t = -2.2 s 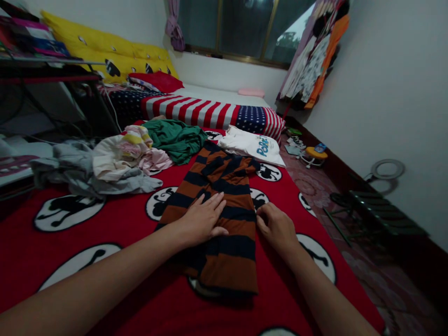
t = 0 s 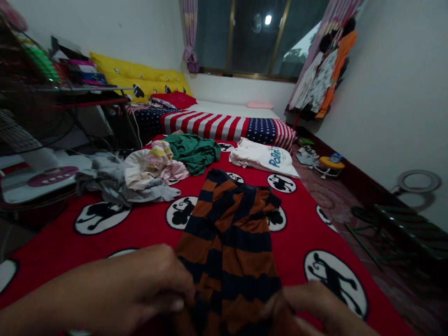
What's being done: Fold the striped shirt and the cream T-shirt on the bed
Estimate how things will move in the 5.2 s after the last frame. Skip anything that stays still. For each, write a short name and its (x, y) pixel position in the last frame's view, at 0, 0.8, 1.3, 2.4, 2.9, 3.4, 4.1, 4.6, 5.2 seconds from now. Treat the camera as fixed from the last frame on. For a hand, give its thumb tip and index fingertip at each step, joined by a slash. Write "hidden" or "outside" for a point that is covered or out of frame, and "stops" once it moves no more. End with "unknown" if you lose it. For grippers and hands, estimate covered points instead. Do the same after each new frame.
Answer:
brown and navy striped shirt: hidden (239, 207) (241, 205) (236, 176) (261, 211) (253, 210) (258, 209) (256, 215) (258, 214)

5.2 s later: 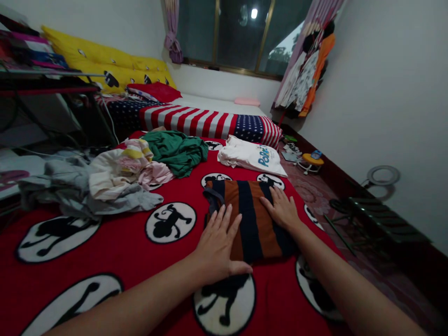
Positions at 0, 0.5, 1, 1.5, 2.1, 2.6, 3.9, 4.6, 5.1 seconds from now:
brown and navy striped shirt: (249, 219) (247, 219) (257, 136) (256, 152) stops
left hand: (252, 273)/(241, 216) (253, 267)/(241, 214) (227, 221)/(221, 200) (232, 224)/(227, 203) (224, 229)/(226, 205) (225, 227)/(227, 205) (222, 231)/(227, 206) stops
right hand: (260, 198)/(269, 189) (269, 206)/(272, 204) (266, 103)/(268, 92) unknown

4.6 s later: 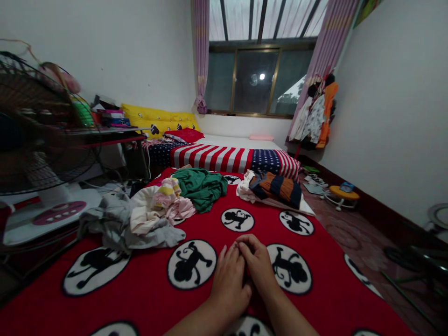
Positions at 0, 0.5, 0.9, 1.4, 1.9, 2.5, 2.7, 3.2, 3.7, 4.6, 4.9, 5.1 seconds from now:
cream T-shirt: (153, 204) (153, 204) (153, 204) (153, 204) (153, 204) (153, 204) (153, 204) (153, 204) (153, 204) (153, 204) (154, 198) (198, 202)
left hand: (247, 281)/(248, 248) (247, 281)/(248, 247) (248, 280)/(249, 247) (247, 281)/(250, 249) (247, 281)/(249, 248) (247, 281)/(250, 249) (247, 281)/(250, 249) (250, 278)/(251, 245) (245, 284)/(251, 264) (166, 211)/(162, 198) (162, 200)/(160, 198) (208, 205)/(204, 200)
right hand: (240, 242)/(237, 243) (241, 243)/(238, 243) (241, 243)/(238, 243) (240, 243)/(237, 243) (241, 244)/(237, 243) (240, 243)/(238, 243) (240, 243)/(236, 243) (236, 239)/(231, 242) (239, 234)/(236, 234) (237, 236)/(232, 236) (237, 234)/(232, 235) (229, 237)/(231, 221)

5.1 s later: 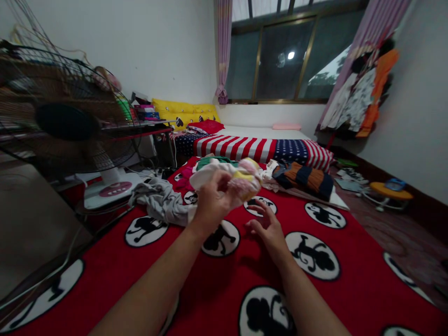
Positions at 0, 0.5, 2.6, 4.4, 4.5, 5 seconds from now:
cream T-shirt: (227, 182) (270, 237) (235, 209) (249, 208) (250, 208) (277, 231)
left hand: (236, 186)/(232, 182) (252, 212)/(248, 200) (214, 181)/(219, 179) (243, 204)/(238, 213) (250, 213)/(242, 216) (228, 194)/(226, 201)

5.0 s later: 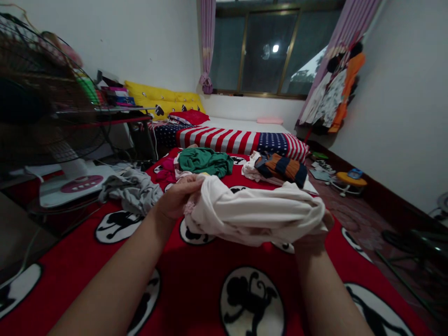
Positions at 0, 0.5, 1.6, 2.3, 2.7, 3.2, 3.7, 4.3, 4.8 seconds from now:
cream T-shirt: (253, 213) hidden (230, 203) (231, 204) (239, 204) (248, 203) (222, 258) (230, 264) (225, 250)

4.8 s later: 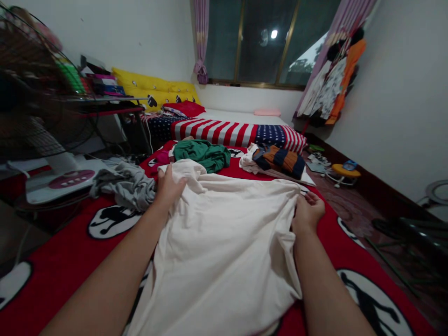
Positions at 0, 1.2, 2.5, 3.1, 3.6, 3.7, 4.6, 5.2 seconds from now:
cream T-shirt: (224, 243) (227, 252) (227, 252) (237, 257) (236, 266) (234, 264) (236, 248) (243, 242)
left hand: (185, 178)/(178, 163) (226, 235)/(231, 214) (162, 278)/(173, 272) (199, 203)/(199, 193) unknown
right hand: (298, 193)/(308, 193) (272, 228)/(265, 216) (308, 266)/(300, 261) (322, 208)/(327, 208) (297, 220)/(296, 209) (294, 221)/(294, 213) (303, 194)/(305, 196) (317, 199)/(320, 189)

